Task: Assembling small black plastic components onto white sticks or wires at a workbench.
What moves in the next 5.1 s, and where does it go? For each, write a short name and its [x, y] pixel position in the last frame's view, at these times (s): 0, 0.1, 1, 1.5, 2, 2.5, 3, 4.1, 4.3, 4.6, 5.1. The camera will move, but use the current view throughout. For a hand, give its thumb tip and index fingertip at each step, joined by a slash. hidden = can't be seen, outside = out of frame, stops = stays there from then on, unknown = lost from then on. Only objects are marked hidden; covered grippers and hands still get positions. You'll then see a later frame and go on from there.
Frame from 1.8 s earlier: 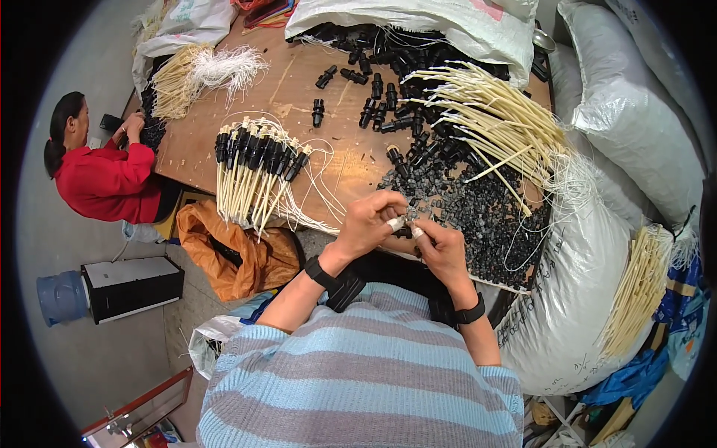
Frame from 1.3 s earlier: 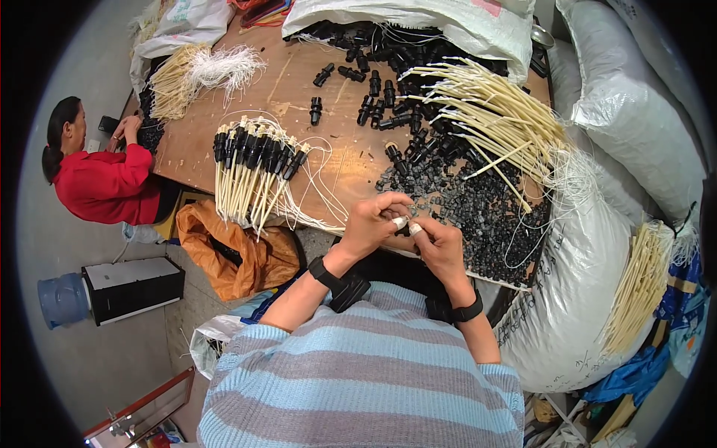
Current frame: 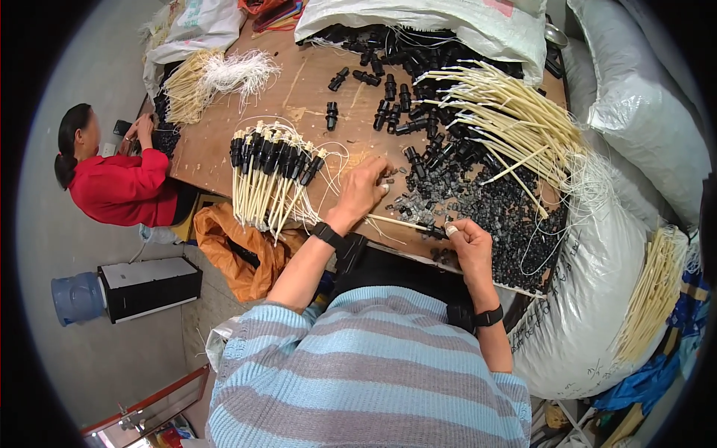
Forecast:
cream stick with black connector and white string: [412, 226] [413, 226] [394, 211] [400, 221] [410, 226] [388, 220] [307, 187] hidden hidden hidden hidden
cream stick with white string: [515, 166] [515, 166] [515, 166] [515, 166] [515, 166] [515, 166] [515, 166] [451, 205] [456, 222] [468, 236] [383, 207]
black plastic connector: [414, 160] [414, 160] [414, 160] [414, 160] [414, 160] [414, 160] [414, 160] [408, 187] [414, 197] [423, 216] [404, 197]
left hand: [381, 186]/[386, 171] [377, 185]/[380, 168] [433, 215]/[443, 197] [432, 218]/[437, 210] [429, 229]/[446, 215] [432, 231]/[440, 210] [325, 165]/[323, 145] [405, 197]/[425, 180] [403, 198]/[422, 190] [404, 210]/[423, 207] [410, 212]/[417, 204]
right hand: [447, 227]/[445, 230] [447, 227]/[445, 230] [442, 219]/[437, 218] [442, 220]/[442, 219] [465, 224]/[459, 216] [436, 222]/[443, 218] [428, 237]/[429, 225] [452, 209]/[445, 193] [444, 218]/[446, 208] [447, 224]/[451, 225] [474, 228]/[478, 232]

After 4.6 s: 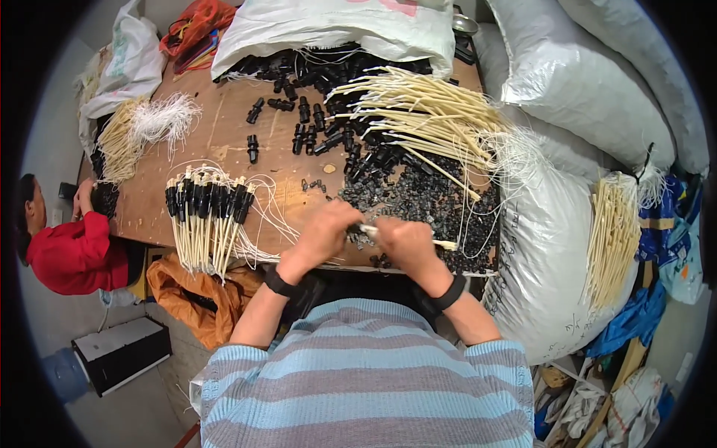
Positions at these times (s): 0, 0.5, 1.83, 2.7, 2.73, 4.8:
cream stick with white string: [401, 236] [310, 228] [313, 241] [322, 236] [322, 235] [226, 230]
black plastic connector: [353, 227] [330, 214] [343, 237] [356, 224] [356, 224] [229, 199]
left hand: [336, 226]/[353, 219] [341, 227]/[346, 217] [343, 234]/[348, 227] [358, 220]/[367, 201] [357, 219]/[366, 202] [230, 201]/[226, 188]
right hand: [379, 229]/[384, 230] [404, 227]/[409, 230] [361, 236]/[358, 226] [370, 221]/[366, 223] [369, 221]/[365, 223] [361, 233]/[357, 225]

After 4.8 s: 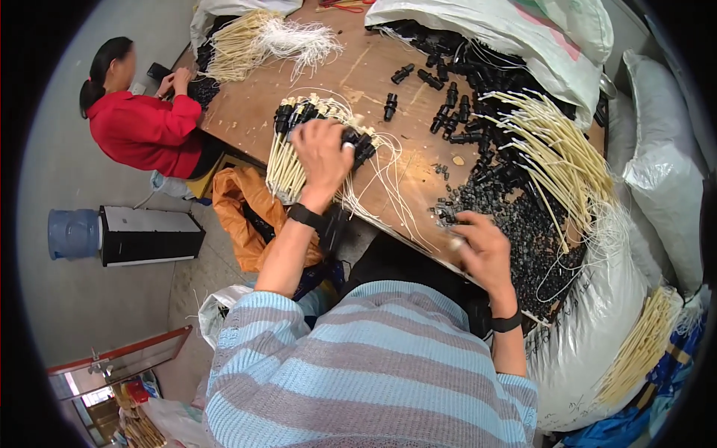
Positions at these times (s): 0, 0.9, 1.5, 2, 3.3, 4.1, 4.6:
cream stick with white string: [334, 170] [341, 174] [343, 177] [394, 212] hidden hidden hidden
black plastic connector: [351, 142] [359, 159] [368, 155] [436, 212] hidden hidden hidden
cream stick with white string: [547, 213] [533, 204] [542, 217] [542, 217] [531, 207] [488, 200] [456, 200]
black plastic connector: [465, 138] [465, 138] [465, 138] [465, 138] [450, 155] [450, 184] [465, 197]
left hand: [351, 145]/[353, 131] [412, 158]/[416, 145] [357, 167]/[364, 140] [421, 215]/[440, 201] [447, 164]/[458, 154] [445, 188]/[468, 180] [464, 209]/[468, 199]
right hand: [467, 234]/[466, 225] [544, 220]/[546, 214] [470, 204]/[470, 193] [455, 210]/[456, 191] [544, 226]/[549, 216] [490, 216]/[501, 183] [469, 232]/[474, 222]

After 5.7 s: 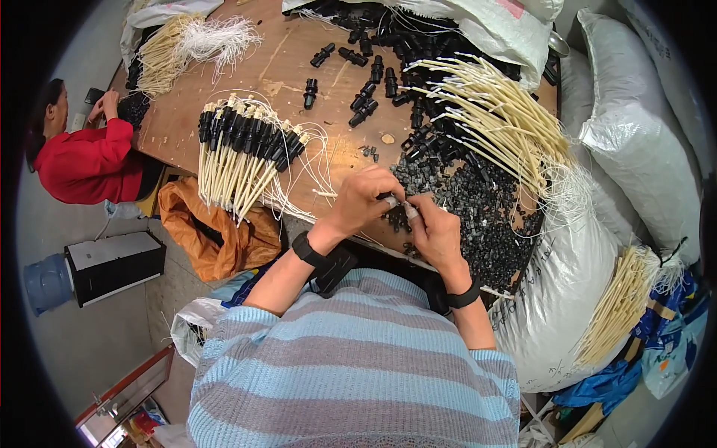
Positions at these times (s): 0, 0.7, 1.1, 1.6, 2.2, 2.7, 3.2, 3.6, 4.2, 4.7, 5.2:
cream stick with white string: [361, 198] [382, 221] [386, 213] [374, 198] [365, 196] [358, 201] [336, 200] [336, 201] [334, 207] [272, 188] hidden
black plastic connector: [388, 200] [402, 217] [416, 214] [403, 194] [393, 192] [401, 200] [388, 196] [385, 198] [385, 203] [329, 165] hidden
left hand: [388, 204]/[400, 195] [364, 157]/[375, 141] [351, 158]/[358, 138] [404, 191]/[407, 184] [399, 192]/[409, 177] [394, 204]/[404, 191] [381, 201]/[392, 188] [376, 202]/[387, 189] [378, 206]/[388, 195] [327, 166]/[329, 158] [358, 130]/[366, 109]
right hand: [410, 209]/[410, 201] [416, 210]/[414, 205] [428, 205]/[425, 204] [420, 195]/[419, 200] [419, 200]/[417, 196] [423, 220]/[412, 198] [415, 216]/[401, 197] [410, 218]/[396, 197] [408, 216]/[399, 200] [403, 194]/[402, 184] [462, 177]/[465, 171]

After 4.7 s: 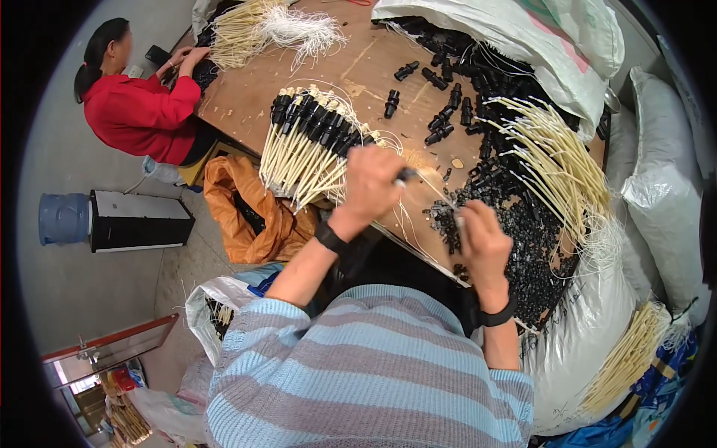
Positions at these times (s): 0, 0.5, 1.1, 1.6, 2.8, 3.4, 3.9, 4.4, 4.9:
black plastic connector: [438, 136] [433, 132] [435, 165] [446, 198] [449, 223] [440, 229] [459, 234] [457, 223] [454, 222]
cream stick with white string: hidden hidden [507, 197] [482, 229] [414, 214] [410, 219] [440, 232] [419, 223] [417, 225]
left hand: [399, 176]/[402, 169] [429, 149]/[440, 131] [431, 165]/[433, 152] [444, 197]/[457, 189] [431, 219]/[455, 209] [442, 226]/[453, 225] [434, 178]/[441, 170] [464, 219]/[477, 208] [455, 221]/[467, 211]
right hand: [466, 216]/[467, 207] [514, 212]/[518, 207] [518, 221]/[519, 209] [491, 242]/[502, 215] [462, 231]/[464, 225] [455, 236]/[455, 226] [472, 234]/[470, 232] [468, 225]/[462, 223] [464, 227]/[465, 227]

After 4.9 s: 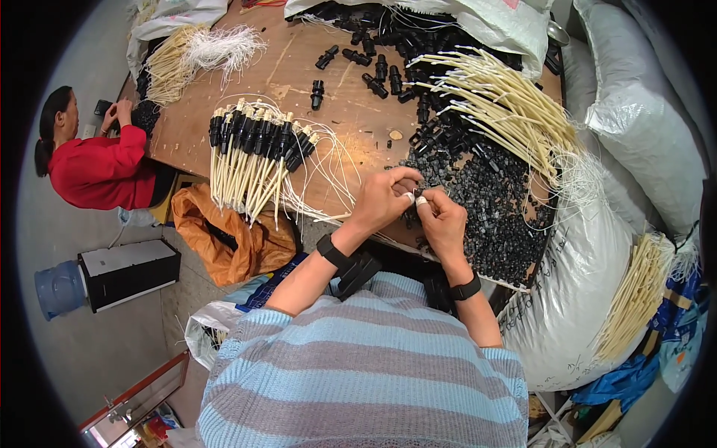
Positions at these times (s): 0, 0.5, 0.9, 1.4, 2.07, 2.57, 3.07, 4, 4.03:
black plastic connector: [408, 196] [401, 197] [414, 210] [420, 195] [431, 206] [411, 200] [249, 130] hidden hidden
cream stick with white string: [370, 208] [365, 207] [391, 212] [387, 193] [391, 203] [362, 194] [238, 162] hidden hidden
left hand: [408, 195]/[418, 181] [407, 197]/[418, 187] [384, 149]/[386, 137] [419, 195]/[431, 190] [417, 209]/[435, 192] [405, 208]/[412, 197] [250, 134]/[243, 123] [268, 182]/[262, 158] [266, 183]/[261, 160]
right hand: [419, 199]/[420, 199] [418, 203]/[420, 205] [427, 204]/[425, 207] [440, 195]/[440, 191] [453, 201]/[449, 194] [419, 208]/[426, 201] [378, 212]/[379, 203] [338, 211]/[330, 203] [338, 212]/[331, 203]

